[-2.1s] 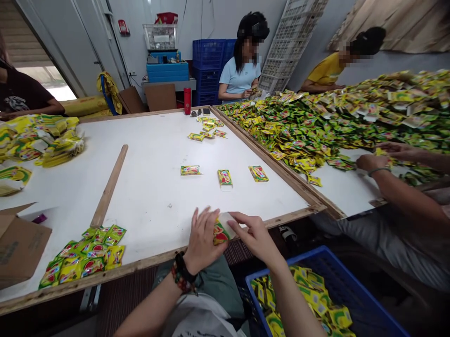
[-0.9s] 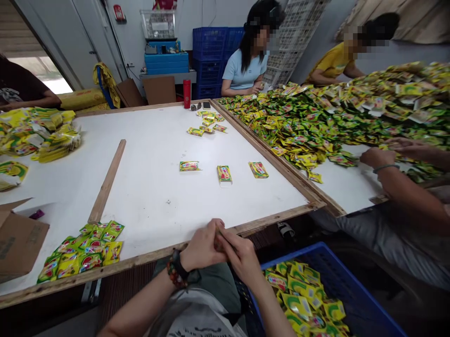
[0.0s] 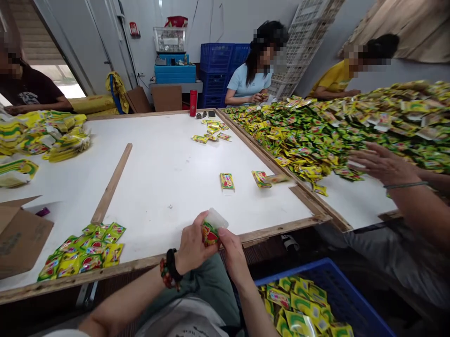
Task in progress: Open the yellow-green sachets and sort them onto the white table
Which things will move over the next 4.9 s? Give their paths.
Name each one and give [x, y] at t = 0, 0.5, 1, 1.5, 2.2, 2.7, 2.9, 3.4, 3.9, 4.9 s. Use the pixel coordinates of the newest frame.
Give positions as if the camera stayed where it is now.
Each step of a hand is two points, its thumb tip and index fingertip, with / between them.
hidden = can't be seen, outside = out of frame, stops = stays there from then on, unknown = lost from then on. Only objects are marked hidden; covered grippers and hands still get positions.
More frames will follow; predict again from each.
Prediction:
yellow-green sachet: [212, 230] [210, 240] [209, 242] hidden hidden hidden hidden hidden hidden hidden
yellow-green sachet: [226, 181] [226, 181] [226, 181] [226, 181] [226, 181] [226, 181] [226, 181] [226, 181] [223, 184] [213, 245]
yellow-green sachet: hidden [203, 195] [203, 195] [209, 197] [211, 243] [211, 240] [210, 240] [219, 246] hidden hidden
left hand: [215, 239]/[207, 213] [219, 252]/[212, 228] [223, 256]/[217, 230] [207, 195]/[205, 197] [220, 245]/[208, 229] [221, 249]/[214, 225] [221, 249]/[212, 230] [226, 258]/[226, 237] [222, 189]/[224, 181] [219, 253]/[212, 232]
right hand: [217, 227]/[205, 223] [212, 236]/[207, 224] [217, 246]/[208, 231] [240, 248]/[239, 234] [220, 237]/[212, 234] [209, 238]/[206, 226] [210, 234]/[205, 222] [229, 250]/[222, 232] [268, 270]/[266, 249] [213, 238]/[207, 226]

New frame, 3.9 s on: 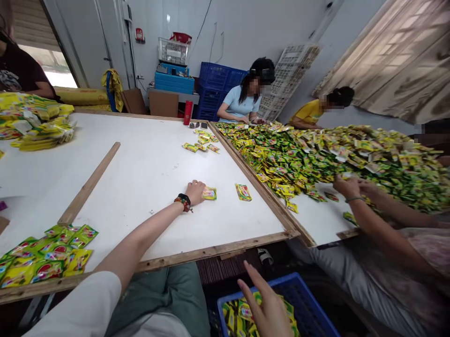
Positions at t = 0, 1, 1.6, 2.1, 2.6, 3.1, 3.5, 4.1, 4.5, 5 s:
yellow-green sachet: [208, 193] [191, 253] [188, 247] hidden hidden hidden hidden hidden hidden hidden
yellow-green sachet: [243, 192] [243, 192] [243, 192] [243, 192] [208, 200] [189, 250] [189, 250] [194, 251] hidden hidden
yellow-green sachet: hidden hidden hidden hidden hidden [237, 195] [237, 195] [237, 195] [237, 195] [204, 248]
left hand: [207, 198]/[210, 190] [196, 262]/[192, 240] [196, 260]/[195, 245] [197, 251]/[200, 248] [191, 239]/[185, 224] [197, 253]/[187, 239] [199, 261]/[195, 240] [201, 265]/[198, 242] [198, 250]/[201, 244] [204, 261]/[207, 228]
right hand: [242, 281]/[242, 260] [192, 245]/[187, 234] [186, 253]/[182, 233] [253, 240]/[262, 231] [212, 213]/[218, 197] [196, 246]/[194, 233] [190, 250]/[188, 236] [202, 261]/[195, 244] [244, 213]/[249, 207] [211, 233]/[203, 234]

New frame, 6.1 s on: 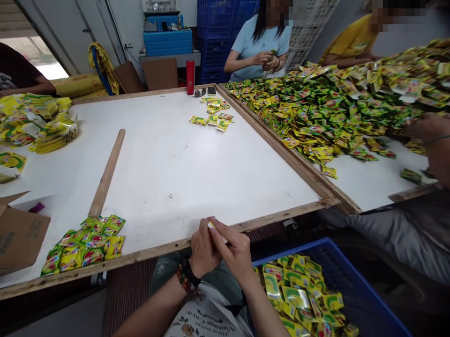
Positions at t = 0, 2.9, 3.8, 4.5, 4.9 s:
wooden stick: [108, 172] [192, 111] [205, 127] [166, 155] [131, 170]
yellow-green sachet: hidden hidden hidden [242, 171] [213, 180]
yellow-green sachet: hidden hidden [216, 147] [173, 217] [173, 217]
yellow-green sachet: hidden hidden [234, 135] [180, 197] [180, 197]
yellow-green sachet: hidden hidden hidden [243, 204] [220, 207]
yellow-green sachet: hidden hidden [214, 134] [172, 174] [172, 174]
yellow-green sachet: hidden [198, 124] [198, 131] [173, 160] [173, 160]
yellow-green sachet: hidden hidden hidden [265, 188] [239, 195]
left hand: [223, 240]/[212, 218] [184, 126]/[182, 122] [174, 135]/[179, 132] [131, 180]/[135, 175] [103, 208]/[105, 200]

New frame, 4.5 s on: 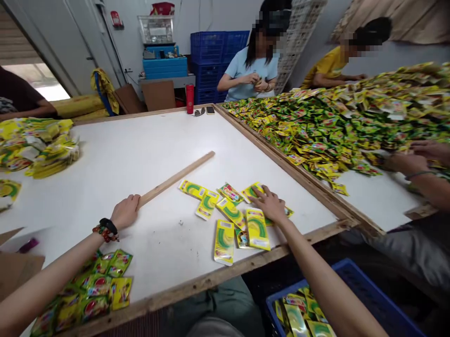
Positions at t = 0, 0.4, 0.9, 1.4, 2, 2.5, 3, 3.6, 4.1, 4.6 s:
wooden stick: [174, 179] [138, 197] [94, 199] [99, 204] stops
yellow-green sachet: [252, 192] [224, 203] [225, 197] [235, 270] [244, 285] [241, 274] hidden hidden hidden hidden
yellow-green sachet: [224, 242] [224, 242] [224, 242] [224, 242] [224, 242] [224, 242] [181, 238] [216, 257] [226, 272] [224, 263]
yellow-green sachet: [257, 228] [237, 236] [242, 251] stops
yellow-green sachet: [283, 213] [261, 227] stops
left hand: [136, 206]/[140, 200] [106, 243]/[107, 232] [100, 233]/[97, 225] [243, 278]/[225, 239] [253, 286]/[234, 250] [249, 281]/[239, 249] [188, 265]/[193, 241] [229, 272]/[208, 245] [237, 289]/[223, 263] [238, 280]/[222, 255]
right hand: [252, 196]/[254, 188] [216, 219]/[225, 199] [232, 198]/[226, 191] [241, 259]/[232, 244] [238, 279]/[230, 261] [238, 281]/[227, 258] [340, 301]/[336, 277] [223, 283]/[215, 255] [229, 276]/[218, 256] [224, 276]/[215, 255]

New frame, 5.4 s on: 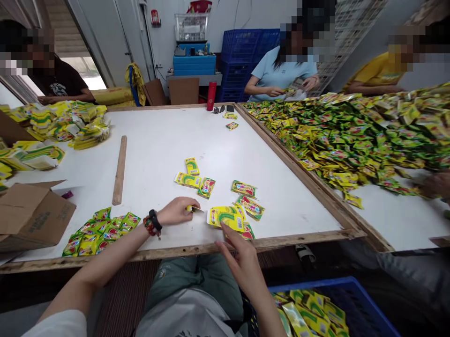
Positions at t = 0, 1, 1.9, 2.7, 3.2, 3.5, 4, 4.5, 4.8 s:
yellow-green sachet: [193, 208] [216, 247] [238, 264] hidden hidden hidden hidden hidden hidden
yellow-green sachet: [226, 218] [226, 218] [226, 218] [212, 234] [215, 238] [213, 238] hidden hidden hidden
yellow-green sachet: hidden hidden hidden [225, 213] [225, 213] [225, 213] [225, 213] [215, 217] [203, 222]
yellow-green sachet: [245, 232] [245, 232] [245, 232] [245, 232] [245, 232] [245, 232] [245, 232] [228, 229] [229, 227]
left hand: [191, 216]/[201, 212] [220, 255]/[214, 238] [228, 259]/[225, 229] [221, 240]/[201, 219] [225, 249]/[217, 231] [224, 245]/[216, 233] [225, 234]/[228, 221] [204, 216]/[213, 209] [205, 228]/[206, 219]
right hand: [218, 242]/[216, 224] [215, 241]/[212, 225] [245, 265]/[237, 247] [219, 248]/[210, 235] [213, 244]/[208, 227] [212, 238]/[207, 223] [281, 278]/[277, 267] [227, 213]/[228, 202] [212, 212]/[207, 206]

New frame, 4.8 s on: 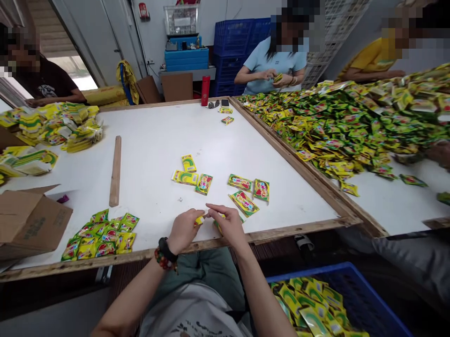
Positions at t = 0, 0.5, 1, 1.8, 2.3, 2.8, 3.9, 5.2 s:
yellow-green sachet: [201, 219] [208, 234] [211, 237] hidden hidden hidden hidden hidden
yellow-green sachet: [204, 183] [204, 183] [204, 183] [207, 182] [202, 209] [211, 244] hidden hidden
yellow-green sachet: [186, 177] [186, 177] [186, 177] [186, 177] [186, 177] [186, 177] [187, 178] [218, 236]
left hand: [204, 225]/[205, 216] [216, 240]/[201, 222] [218, 246]/[211, 225] [216, 192]/[208, 180] [202, 214]/[199, 207] [218, 247]/[207, 230] [187, 191]/[190, 177] [226, 245]/[218, 229]
right hand: [210, 209]/[205, 203] [213, 227]/[209, 227] [208, 234]/[203, 222] [272, 271]/[273, 258] [214, 222]/[213, 210] [212, 228]/[204, 219] [279, 273]/[276, 264] [213, 237]/[209, 225]

